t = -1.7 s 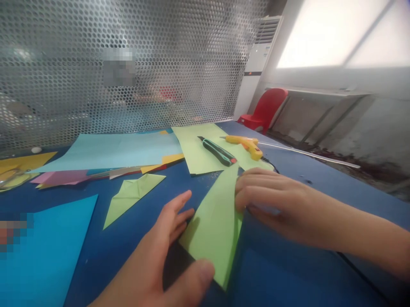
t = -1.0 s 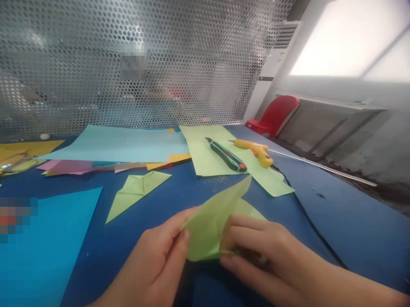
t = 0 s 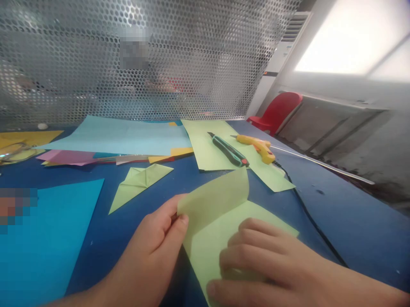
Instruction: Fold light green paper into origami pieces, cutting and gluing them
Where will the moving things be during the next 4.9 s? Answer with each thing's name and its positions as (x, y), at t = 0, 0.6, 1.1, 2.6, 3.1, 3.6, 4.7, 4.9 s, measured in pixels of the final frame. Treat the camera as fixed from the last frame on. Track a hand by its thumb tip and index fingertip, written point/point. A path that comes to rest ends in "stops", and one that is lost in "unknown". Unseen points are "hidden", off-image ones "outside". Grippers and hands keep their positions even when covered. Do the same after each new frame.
light green origami paper sheet: (227, 232) (223, 234) (228, 234) (241, 244) (240, 239) (228, 234) (243, 245) (252, 276)
left hand: (192, 207)/(203, 203) (195, 217)/(210, 200) (206, 251)/(217, 209) (203, 261)/(227, 217) (199, 258)/(224, 217) (195, 256)/(224, 219) (189, 248)/(221, 216) (191, 240)/(229, 220)
right hand: outside/(208, 302) (212, 270)/(235, 271) (231, 242)/(241, 268) unknown

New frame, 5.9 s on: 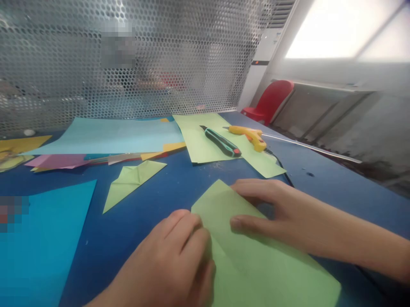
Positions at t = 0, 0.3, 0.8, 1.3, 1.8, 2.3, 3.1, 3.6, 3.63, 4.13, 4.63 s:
light green origami paper sheet: (256, 256) (251, 256) (247, 252) (248, 255) (248, 258) (247, 261) (249, 259) (247, 258) (247, 258) (245, 256) (244, 253)
left hand: (200, 246)/(209, 237) (198, 251)/(197, 225) (197, 243)/(200, 221) (197, 244)/(202, 229) (198, 245)/(208, 219) (201, 246)/(211, 226) (204, 245)/(214, 226) (208, 259)/(210, 231) (206, 257)/(210, 231) (210, 253)/(211, 223) (201, 241)/(201, 225)
right hand: (226, 217)/(217, 211) (232, 212)/(207, 210) (230, 224)/(205, 217) (238, 231)/(206, 220) (243, 233)/(206, 222) (250, 240)/(206, 225) (249, 242)/(209, 224) (252, 241)/(212, 222) (253, 242)/(214, 223) (250, 228)/(245, 238) (230, 219)/(208, 207)

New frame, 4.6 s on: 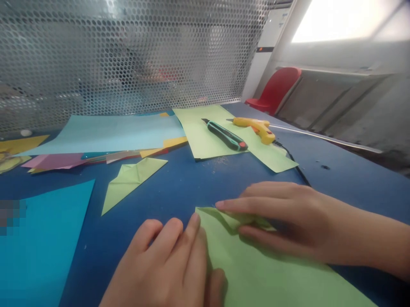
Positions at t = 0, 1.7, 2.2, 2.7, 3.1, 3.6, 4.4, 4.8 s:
light green origami paper sheet: (259, 266) (245, 245) (247, 248) (248, 248) (250, 250) (250, 250) (256, 260) (258, 260)
right hand: (240, 223)/(215, 209) (237, 218)/(213, 219) (238, 220)/(215, 219) (249, 219)/(225, 218) (247, 216)/(224, 217) (246, 220)/(223, 222) (234, 216)/(208, 212) (256, 205)/(244, 218)

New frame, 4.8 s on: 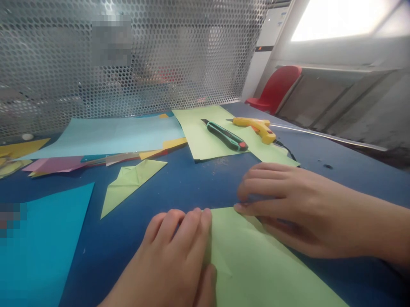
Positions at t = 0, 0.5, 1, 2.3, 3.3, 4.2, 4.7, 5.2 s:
light green origami paper sheet: (259, 264) (252, 260) (245, 264) (242, 202) (208, 195) (211, 198) (204, 207) (204, 205)
left hand: (203, 249)/(211, 215) (205, 251)/(204, 218) (203, 247)/(206, 217) (194, 240)/(214, 228) (194, 246)/(217, 241) (201, 241)/(216, 256) (225, 276)/(228, 276) (229, 277)/(232, 263)
right hand: (257, 207)/(244, 221) (231, 218)/(222, 211) (240, 248)/(223, 252) (229, 237)/(222, 189) (249, 207)/(256, 238) (253, 232)/(246, 233) (238, 229)/(260, 234) (231, 221)/(262, 224)

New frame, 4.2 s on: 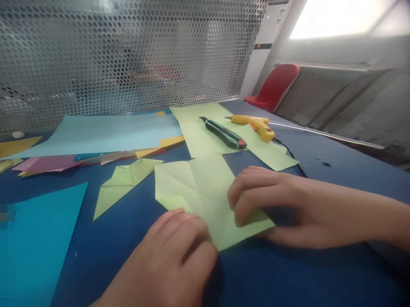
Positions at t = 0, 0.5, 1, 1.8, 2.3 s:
light green origami paper sheet: (208, 198) (201, 207) stops
left hand: (198, 244)/(213, 258) (223, 284)/(226, 281) (227, 285)/(230, 267) (235, 270)/(234, 252) outside/(251, 276)
right hand: (252, 233)/(245, 235) (236, 230)/(260, 235) (230, 221)/(262, 224) (237, 219)/(263, 227) (236, 217)/(259, 221)

